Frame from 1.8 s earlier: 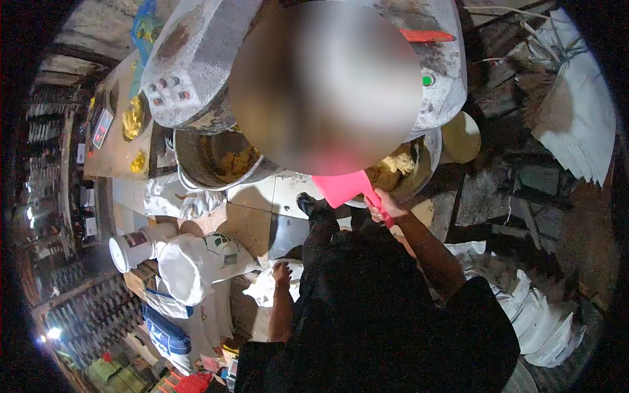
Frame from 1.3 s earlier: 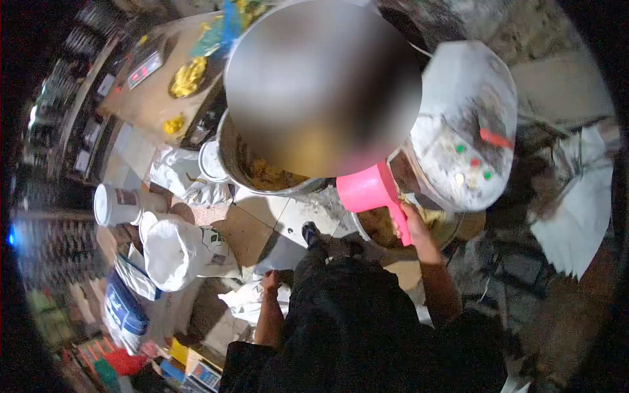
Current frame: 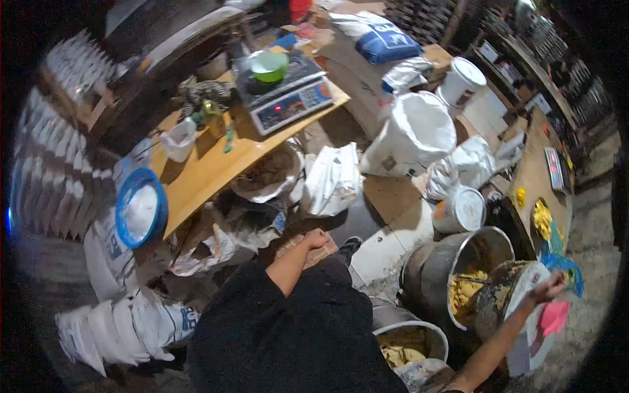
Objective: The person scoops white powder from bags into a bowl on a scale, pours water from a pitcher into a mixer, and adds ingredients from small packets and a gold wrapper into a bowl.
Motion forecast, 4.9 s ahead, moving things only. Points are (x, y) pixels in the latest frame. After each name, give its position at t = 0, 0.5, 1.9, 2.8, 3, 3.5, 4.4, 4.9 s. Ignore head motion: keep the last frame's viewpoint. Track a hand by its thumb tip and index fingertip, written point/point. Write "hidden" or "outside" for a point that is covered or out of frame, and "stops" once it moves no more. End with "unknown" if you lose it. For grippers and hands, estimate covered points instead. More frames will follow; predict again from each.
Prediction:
small blue-edged packet: hidden hidden (142, 148) (196, 132) (250, 121) (225, 126) (193, 168) (202, 179)
left hand: (326, 237)/(323, 239) (207, 206)/(205, 202) (147, 153)/(139, 154) (195, 135)/(191, 124) (250, 125)/(248, 118) (228, 122)/(227, 129) (197, 171)/(200, 167) (197, 176)/(203, 177)
right hand: (557, 274)/(560, 274) (366, 189)/(365, 193) (358, 184)/(360, 186) (269, 127)/(271, 125) (260, 117)/(261, 118) (237, 124)/(236, 116) (192, 150)/(197, 156) (225, 142)/(229, 128)

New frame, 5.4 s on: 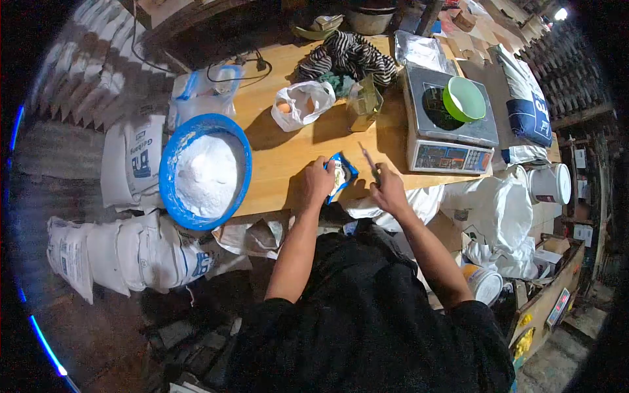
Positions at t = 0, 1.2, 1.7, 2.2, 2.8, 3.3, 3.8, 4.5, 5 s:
small blue-edged packet: (340, 176) (342, 170) (345, 171) (346, 173) (343, 173) (351, 167) (349, 165) (413, 185) (483, 204)
green utility knife: (371, 164) (353, 171) (359, 179) (366, 187) (383, 154) (382, 144) stops
left hand: (334, 161)/(328, 164) (335, 158)/(325, 163) (335, 158)/(326, 162) (335, 159)/(327, 162) (334, 151)/(330, 163) (336, 147)/(336, 157) (349, 167)/(340, 173) (406, 189)/(391, 196) (497, 198)/(484, 203)
right hand: (370, 183)/(378, 168) (358, 186)/(358, 166) (370, 195)/(369, 181) (377, 206)/(377, 191) (380, 174)/(394, 154) (363, 163)/(361, 158) (360, 162)/(360, 160) (430, 179)/(432, 175) (488, 195)/(475, 198)

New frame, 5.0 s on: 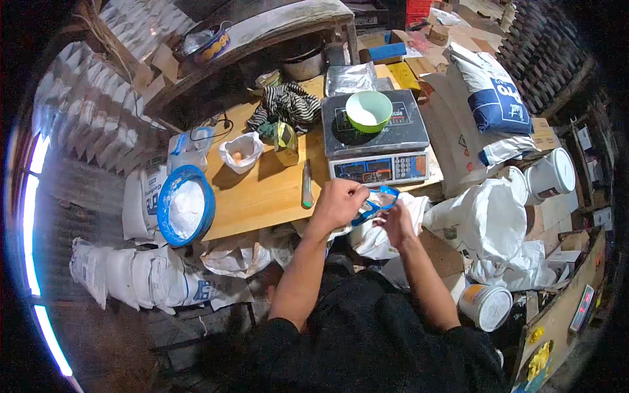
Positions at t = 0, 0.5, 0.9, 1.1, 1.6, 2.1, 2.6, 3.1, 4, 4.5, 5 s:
small blue-edged packet: (374, 203) (406, 125) (376, 105) (369, 101) (383, 97) (380, 92) (386, 96) (381, 98) (389, 101) (386, 104) (379, 100)
left hand: (366, 191)/(358, 200) (355, 121)/(355, 125) (312, 100)/(314, 106) (342, 103)/(333, 95) (379, 103)/(364, 79) (386, 100)/(368, 82) (377, 95)/(373, 85) (366, 101)/(355, 87) (362, 98)/(359, 99) (365, 100)/(362, 101) (274, 121)/(275, 119)
right hand: (394, 195)/(379, 202) (415, 124)/(400, 126) (378, 88)/(388, 86) (371, 91)/(380, 84) (371, 92)/(377, 69) (383, 81)/(387, 81) (378, 94)/(384, 84) (388, 93)/(394, 89) (393, 103)/(403, 105) (393, 111)/(398, 105) (385, 106)/(385, 98)

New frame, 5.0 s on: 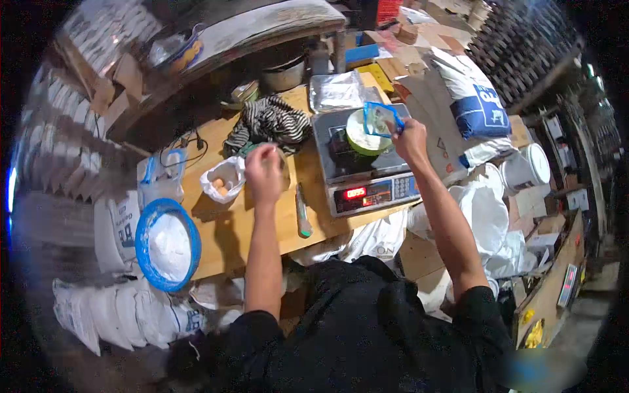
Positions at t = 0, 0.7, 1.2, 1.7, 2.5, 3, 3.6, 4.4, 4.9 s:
small blue-edged packet: (381, 120) (259, 211) stops
small blue-edged packet: hidden hidden hidden (221, 88) (281, 152) (310, 163) (389, 115) (378, 117) (379, 117)
left hand: (274, 153)/(274, 150) (198, 214)/(193, 214) (218, 91)/(213, 91) (217, 86)/(211, 91) (273, 164)/(265, 158) (300, 164)/(301, 165) (259, 209)/(251, 199) (242, 248)/(230, 235) (242, 246)/(232, 234)
right hand: (394, 132)/(394, 122) (287, 217)/(267, 204) (405, 209)/(407, 196) (450, 243)/(452, 237) (305, 155)/(297, 150) (331, 160)/(324, 152) (410, 119)/(395, 116) (389, 110)/(393, 108) (390, 110)/(393, 108)

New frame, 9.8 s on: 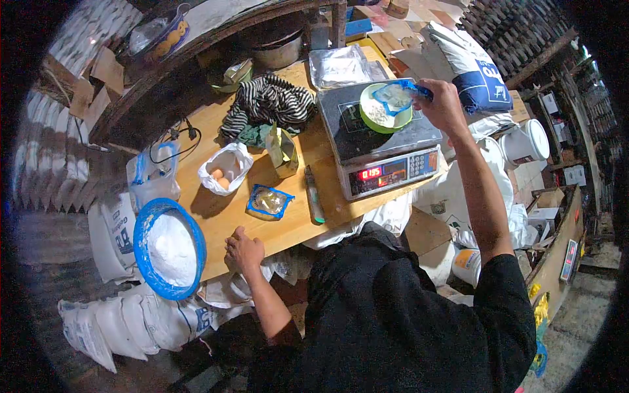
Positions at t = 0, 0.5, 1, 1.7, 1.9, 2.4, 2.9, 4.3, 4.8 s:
small blue-edged packet: (399, 96) (399, 94) (396, 94) (407, 88) (417, 84) (283, 134) (202, 70) (239, 73) hidden
gold foil pouch: (282, 151) (282, 151) (282, 151) (282, 151) (282, 151) (282, 151) (282, 151) (287, 149) (372, 186)
left hand: (254, 241)/(239, 228) (254, 241)/(239, 228) (254, 241)/(239, 228) (254, 240)/(239, 230) (250, 237)/(234, 233) (283, 142)/(273, 147) (199, 76)/(194, 81) (283, 143)/(278, 144) (362, 179)/(379, 162)
right hand: (417, 95)/(415, 88) (419, 97)/(413, 83) (415, 101)/(411, 84) (427, 96)/(421, 88) (429, 103)/(423, 97) (315, 157)/(298, 152) (444, 193)/(435, 183) (411, 196)/(416, 188) (413, 180)/(371, 171)

